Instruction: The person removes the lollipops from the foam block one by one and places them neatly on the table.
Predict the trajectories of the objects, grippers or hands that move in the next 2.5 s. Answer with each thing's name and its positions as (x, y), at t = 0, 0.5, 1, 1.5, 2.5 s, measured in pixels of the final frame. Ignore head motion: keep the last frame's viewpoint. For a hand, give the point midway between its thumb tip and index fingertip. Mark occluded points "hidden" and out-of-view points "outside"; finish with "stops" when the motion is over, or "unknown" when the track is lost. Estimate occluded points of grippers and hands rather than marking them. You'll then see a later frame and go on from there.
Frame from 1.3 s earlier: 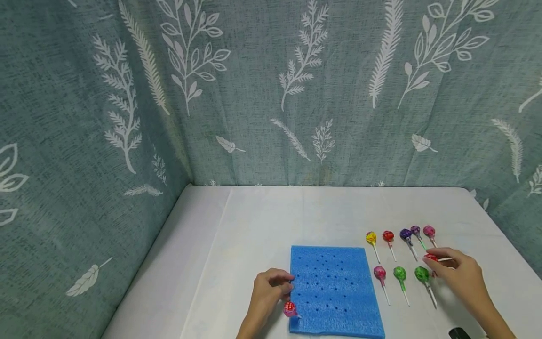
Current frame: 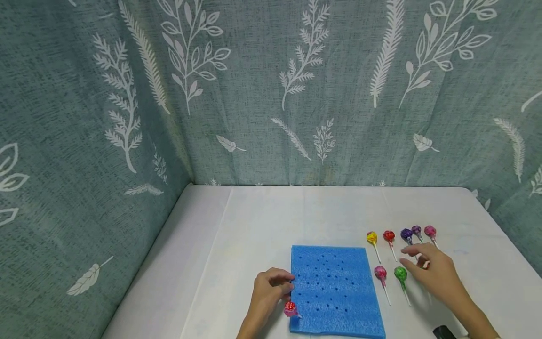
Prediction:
pink and red lollipop: (291, 310) (291, 310) (292, 305) (336, 277) (434, 259)
right hand: (390, 255) (301, 294) (278, 305) (324, 274) (420, 253)

